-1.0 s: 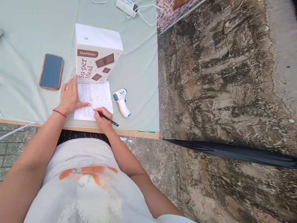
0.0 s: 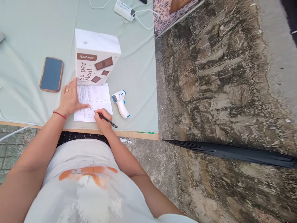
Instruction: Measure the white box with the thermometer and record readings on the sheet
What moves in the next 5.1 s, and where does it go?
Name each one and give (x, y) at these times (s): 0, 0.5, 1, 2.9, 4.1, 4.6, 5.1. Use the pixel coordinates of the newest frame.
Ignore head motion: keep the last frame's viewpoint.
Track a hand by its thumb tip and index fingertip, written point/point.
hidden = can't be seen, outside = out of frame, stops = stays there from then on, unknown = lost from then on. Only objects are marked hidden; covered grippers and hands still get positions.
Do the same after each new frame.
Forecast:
white Super Meal box: (96, 59) (96, 59) (96, 59) hidden (91, 63) (91, 61) (93, 61)
black pen: (106, 120) (93, 102) stops
white and blue infrared thermometer: (121, 103) (121, 103) (124, 100) (102, 71) (104, 83) (112, 94) (114, 96)
left hand: (89, 108)/(75, 78) (86, 106)/(73, 78) (82, 101)/(72, 80) unknown
right hand: (97, 114)/(95, 113) (106, 103)/(101, 94) (119, 105)/(127, 99) (96, 77)/(95, 79) (100, 86)/(99, 90) (108, 99)/(109, 95) (110, 100)/(114, 94)

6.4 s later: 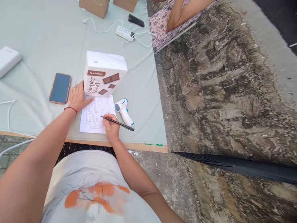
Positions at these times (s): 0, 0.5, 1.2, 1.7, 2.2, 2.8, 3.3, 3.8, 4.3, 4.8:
black pen: (117, 123) (112, 123) (106, 129) (105, 123) (106, 118) (108, 117) (117, 110) (117, 113) (116, 114) (111, 115)
white paper record sheet: (97, 114) (97, 114) (99, 116) (99, 109) (99, 105) stops
left hand: (91, 99)/(85, 82) (90, 98)/(83, 82) (89, 140)/(91, 116) (90, 129)/(92, 115) (91, 120)/(91, 112) (92, 119)/(92, 112) (93, 104)/(91, 98) (88, 101)/(89, 92) (91, 103)/(89, 93) (92, 104)/(91, 95)
right hand: (104, 119)/(104, 118) (102, 118)/(99, 117) (98, 132)/(99, 125) (98, 127)/(98, 118) (98, 122)/(99, 113) (99, 120)/(100, 110) (114, 109)/(116, 103) (115, 110)/(116, 106) (114, 110)/(113, 108) (110, 111)/(107, 110)

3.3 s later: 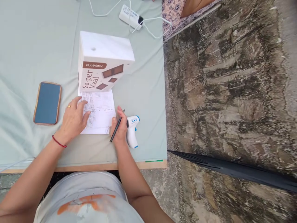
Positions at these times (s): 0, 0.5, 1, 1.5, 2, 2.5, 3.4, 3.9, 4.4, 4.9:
black pen: (117, 126) (118, 128) (116, 130) (109, 131) (125, 138) (111, 131) (108, 132) stops
left hand: (89, 114)/(86, 105) (83, 111)/(83, 99) (85, 112)/(83, 100) (87, 113)/(86, 102) (87, 115)/(89, 107) (86, 119)/(90, 109) stops
right hand: (113, 120)/(115, 111) (114, 119)/(116, 114) (113, 120)/(112, 116) (108, 121)/(105, 120) (108, 124)/(103, 123) (96, 125)/(96, 127) stops

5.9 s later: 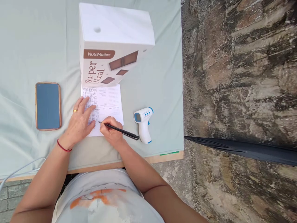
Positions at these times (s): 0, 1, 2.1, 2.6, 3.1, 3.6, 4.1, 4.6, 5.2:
white Super Meal box: (112, 46) (112, 46) (112, 46) (112, 46) (106, 54) (82, 50) (75, 58) (69, 63) (72, 68)
black pen: (119, 130) (124, 129) (119, 115) (121, 110) (115, 110) (116, 111) (114, 115) (92, 129) (92, 129)
white and blue infrared thermometer: (143, 124) (143, 124) (143, 124) (143, 124) (143, 124) (143, 124) (143, 124) (138, 123) (95, 111)
left hand: (91, 119)/(95, 108) (91, 118)/(95, 108) (80, 106)/(72, 93) (74, 99)/(62, 80) (91, 85)/(69, 59) (63, 73)/(59, 63) (66, 83)/(56, 69) (63, 84)/(57, 73) (65, 86)/(61, 76)
right hand: (103, 124)/(102, 126) (106, 122)/(106, 124) (110, 101)/(114, 94) (109, 100)/(111, 94) (105, 102)/(106, 95) (107, 101)/(108, 95) (111, 104)/(110, 95) (133, 119)/(141, 107) (98, 111)/(95, 114)

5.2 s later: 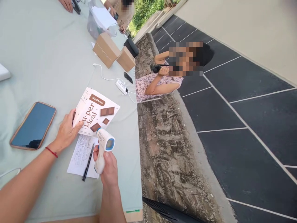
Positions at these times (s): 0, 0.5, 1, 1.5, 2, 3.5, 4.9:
white Super Meal box: (96, 113) (95, 111) (95, 112) (97, 112) (101, 112) (106, 115) (106, 115)
black pen: (88, 162) (88, 162) (88, 162) (88, 162) (88, 162) (110, 176) (106, 174)
white and blue infrared thermometer: (103, 149) (100, 141) (98, 141) (102, 146) (116, 149) (116, 158) (116, 158)
left hand: (84, 120)/(78, 110) (85, 120)/(80, 111) (85, 120)/(80, 111) (90, 126)/(81, 110) (93, 130)/(83, 109) (91, 141)/(85, 110) (90, 140)/(85, 110)
right hand: (105, 150)/(95, 150) (100, 143)/(95, 138) (99, 144)/(93, 139) (97, 150)/(96, 147) (109, 156)/(114, 148) (97, 165)/(95, 165) (93, 164)/(91, 166)

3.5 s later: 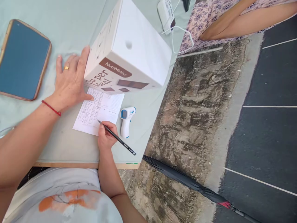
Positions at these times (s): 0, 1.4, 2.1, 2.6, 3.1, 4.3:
left hand: (97, 98)/(88, 45) (96, 97)/(88, 47) (95, 97)/(89, 45) (96, 96)/(90, 46) (103, 98)/(91, 50) (101, 100)/(91, 49)

